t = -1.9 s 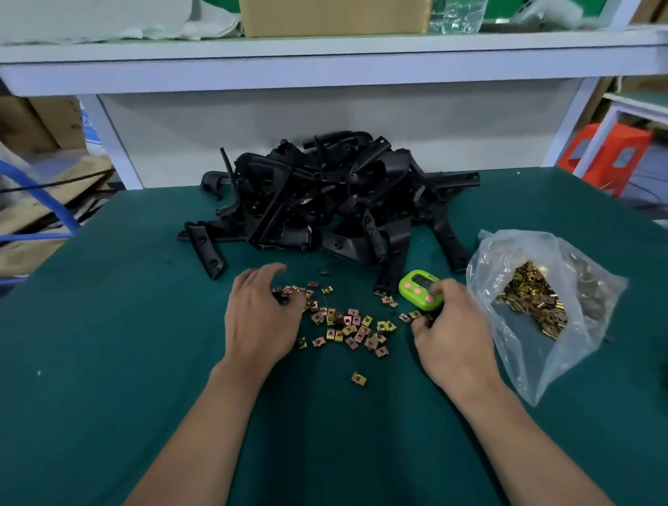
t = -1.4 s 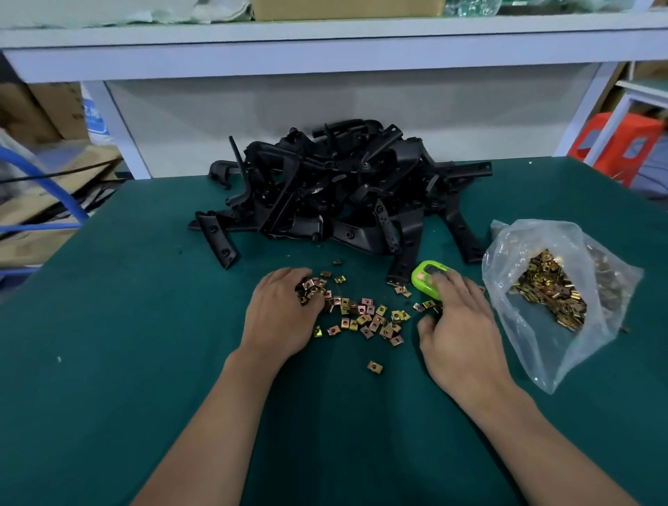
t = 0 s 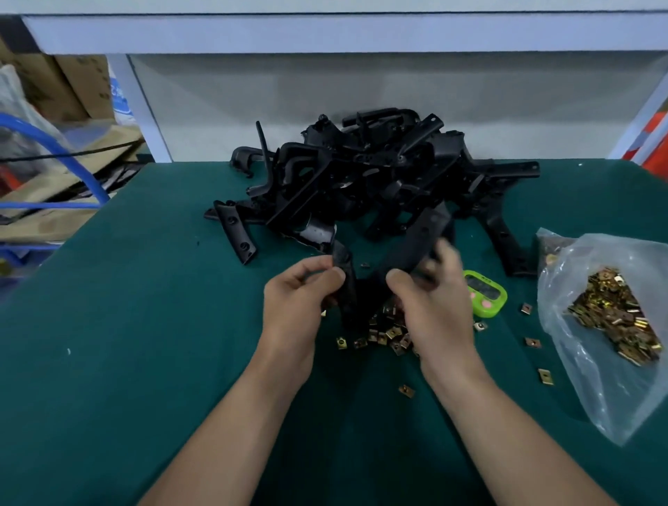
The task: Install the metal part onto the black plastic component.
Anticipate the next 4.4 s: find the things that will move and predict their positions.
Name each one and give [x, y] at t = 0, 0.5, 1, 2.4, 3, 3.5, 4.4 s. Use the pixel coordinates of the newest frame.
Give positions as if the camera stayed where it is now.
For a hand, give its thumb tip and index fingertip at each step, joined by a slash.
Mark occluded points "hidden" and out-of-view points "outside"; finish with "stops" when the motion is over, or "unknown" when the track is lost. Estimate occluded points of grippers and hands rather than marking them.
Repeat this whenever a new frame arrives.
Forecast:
black plastic bracket: [384, 278] [361, 309] [376, 309] [356, 320] [358, 326] [359, 331] [356, 324]
brass clip nut: hidden hidden [339, 335] [332, 292] [335, 299] [334, 312] [344, 301]
left hand: [344, 275]/[342, 265] [344, 275]/[350, 267] [345, 345]/[345, 331] [326, 292]/[341, 293] [332, 305]/[342, 281] [329, 317]/[337, 287] [360, 312]/[355, 323]
right hand: [387, 276]/[411, 238] [341, 346]/[354, 278] [353, 336]/[379, 317] [344, 368]/[353, 321] [346, 371]/[352, 327] [354, 379]/[352, 331] [352, 371]/[362, 322]

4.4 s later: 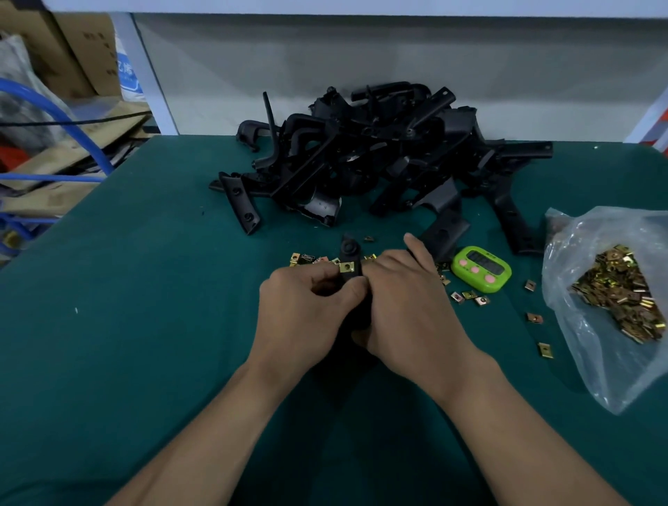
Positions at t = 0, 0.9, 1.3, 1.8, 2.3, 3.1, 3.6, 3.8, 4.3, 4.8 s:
black plastic bracket: [358, 292] [412, 271] [423, 274] [415, 277] [414, 278] [410, 279] [404, 282] [394, 290] [409, 279] [409, 281]
brass clip nut: [347, 267] [380, 239] [395, 246] [386, 253] [386, 251] [380, 252] [370, 264] [360, 270] [375, 257] [379, 256]
copper-tinted clip nut: hidden hidden [360, 290] [365, 282] [376, 295] [347, 282] [373, 299] [370, 296] [363, 288] [367, 284]
left hand: [362, 278]/[356, 290] [355, 266]/[370, 275] [361, 294]/[364, 301] [361, 286]/[368, 270] [376, 290]/[381, 280] [338, 279]/[349, 295] [362, 291]/[368, 293] [361, 295]/[371, 303] [353, 289]/[362, 285] [363, 283]/[371, 283]
right hand: [352, 339]/[363, 291] [418, 234]/[413, 244] [428, 228]/[421, 249] [416, 232]/[410, 254] [416, 231]/[410, 255] [414, 234]/[406, 253] [409, 237]/[402, 259] [403, 244]/[396, 260] [414, 235]/[410, 252] [407, 234]/[404, 253]

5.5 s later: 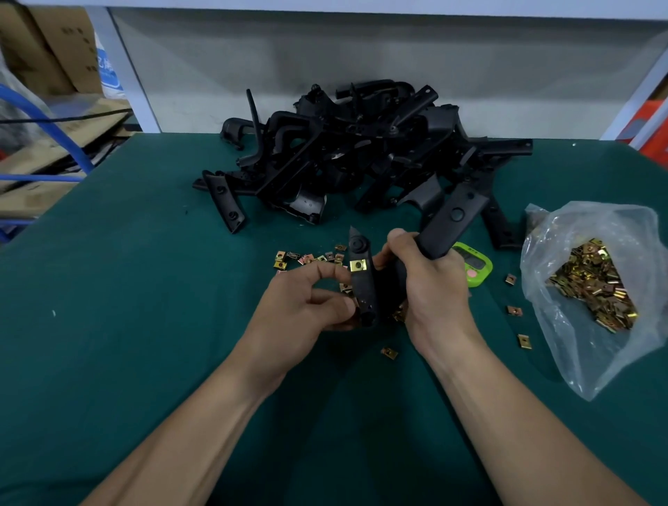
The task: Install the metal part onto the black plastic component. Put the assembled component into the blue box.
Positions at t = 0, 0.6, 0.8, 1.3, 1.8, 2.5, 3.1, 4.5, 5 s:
black plastic bracket: [389, 284] [386, 301] [383, 304] [397, 289] [389, 300] [384, 286] [399, 282] [381, 275] [425, 266]
brass clip nut: [358, 265] [355, 288] [355, 296] [372, 267] [364, 284] [363, 259] [382, 262] [347, 256] [371, 227]
copper-tinted clip nut: [353, 302] [367, 327] [369, 333] [376, 302] [377, 321] [365, 293] [390, 303] [349, 291] hidden
left hand: [350, 302]/[352, 289] [365, 335]/[374, 294] [370, 346]/[380, 316] [376, 305]/[364, 303] [382, 328]/[370, 323] [364, 293]/[368, 308] [398, 311]/[401, 311] [366, 299]/[341, 334] [388, 230]/[388, 264]
right hand: [391, 230]/[386, 253] [377, 242]/[374, 264] [374, 252]/[374, 264] [405, 240]/[406, 244] [400, 238]/[405, 248] [415, 231]/[417, 239] [425, 233]/[425, 246] [403, 229]/[404, 234] [433, 250]/[423, 239]

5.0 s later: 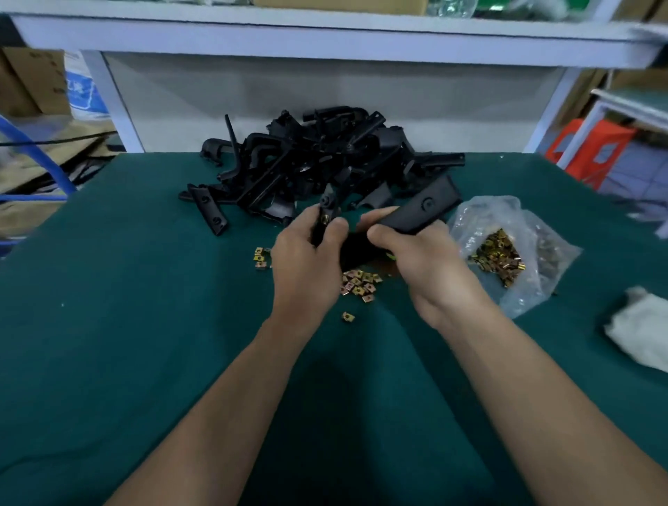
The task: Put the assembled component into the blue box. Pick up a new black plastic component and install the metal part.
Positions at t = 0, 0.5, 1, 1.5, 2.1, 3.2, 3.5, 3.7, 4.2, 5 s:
black plastic bracket: [365, 242] outside outside hidden hidden hidden hidden hidden hidden hidden
black plastic bracket: [379, 197] [379, 197] [379, 197] [379, 197] [379, 197] [370, 188] [347, 192] [345, 232] [356, 253] [360, 252]
brass clip nut: [326, 216] [597, 401] outside hidden hidden hidden hidden hidden hidden hidden
brass clip nut: hidden hidden hidden hidden hidden hidden hidden hidden [293, 250] [328, 249]
left hand: [338, 218]/[338, 241] outside outside outside [468, 258]/[490, 259] [309, 245]/[316, 240] [300, 239]/[307, 233] [292, 242]/[309, 233] [303, 245]/[312, 226] [324, 251]/[329, 242]
right hand: [371, 232]/[363, 224] outside outside outside [472, 240]/[460, 236] [365, 225]/[367, 189] [361, 224]/[348, 171] [355, 258]/[348, 216] [359, 271]/[360, 251] [360, 274]/[366, 256]

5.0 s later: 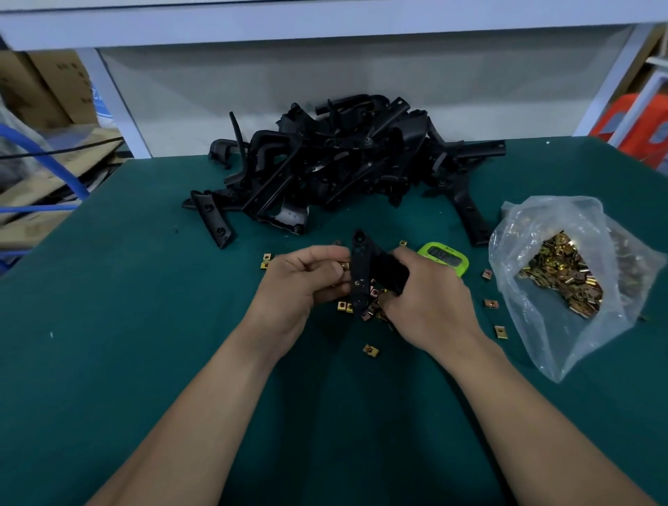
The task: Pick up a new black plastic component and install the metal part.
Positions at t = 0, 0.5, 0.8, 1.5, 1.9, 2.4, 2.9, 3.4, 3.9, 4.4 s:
black plastic bracket: [384, 268] [383, 269] [385, 270] [406, 237] [404, 257] [374, 249] [398, 269] [391, 273] [380, 279] [367, 260]
brass clip nut: [344, 266] [342, 271] [337, 269] [359, 269] [358, 269] [357, 270] [355, 271] [356, 269] [353, 276] hidden
left hand: [340, 268]/[346, 257] [334, 258]/[343, 256] [331, 260]/[337, 247] [351, 267]/[355, 265] [360, 287]/[370, 285] [343, 266]/[343, 265] [350, 271]/[358, 262] [350, 268]/[352, 263] [353, 279]/[350, 264] [335, 255]/[338, 254]
right hand: [384, 294]/[391, 272] [382, 290]/[385, 268] [382, 290]/[386, 266] [366, 268]/[369, 277] [363, 281]/[370, 295] [342, 302]/[338, 295] [431, 281]/[405, 259] [431, 288]/[405, 270] [424, 294]/[401, 279] [370, 280]/[373, 245]

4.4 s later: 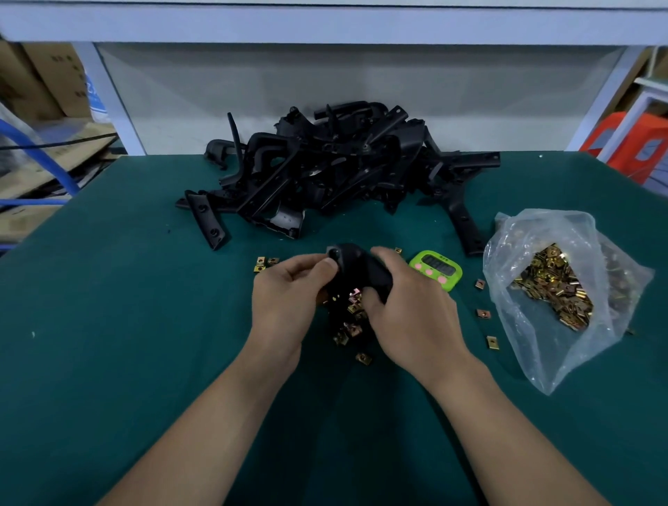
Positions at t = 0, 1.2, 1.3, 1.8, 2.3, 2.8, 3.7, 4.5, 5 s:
black plastic bracket: [362, 267] [383, 265] [384, 264] [385, 263] [383, 263] [380, 265] [380, 265] [370, 266] [392, 284]
brass clip nut: hidden [362, 248] [364, 247] [365, 245] [363, 247] [360, 250] [358, 253] [343, 264] [352, 240]
copper-tinted clip nut: hidden hidden hidden [334, 274] [344, 277] [346, 281] [352, 285] hidden hidden
left hand: [330, 261]/[333, 260] [339, 297]/[335, 296] [345, 299]/[338, 296] [330, 273]/[332, 270] [333, 273]/[347, 281] [343, 272]/[350, 289] [367, 284]/[357, 308] [353, 280]/[356, 272] [362, 243]/[369, 252]
right hand: [365, 287]/[369, 252] [381, 276]/[387, 276] [382, 277]/[389, 277] [384, 276]/[388, 274] [381, 277]/[386, 276] [377, 277]/[381, 274] [378, 278]/[386, 268] [370, 282]/[378, 271] [381, 316]/[379, 294]

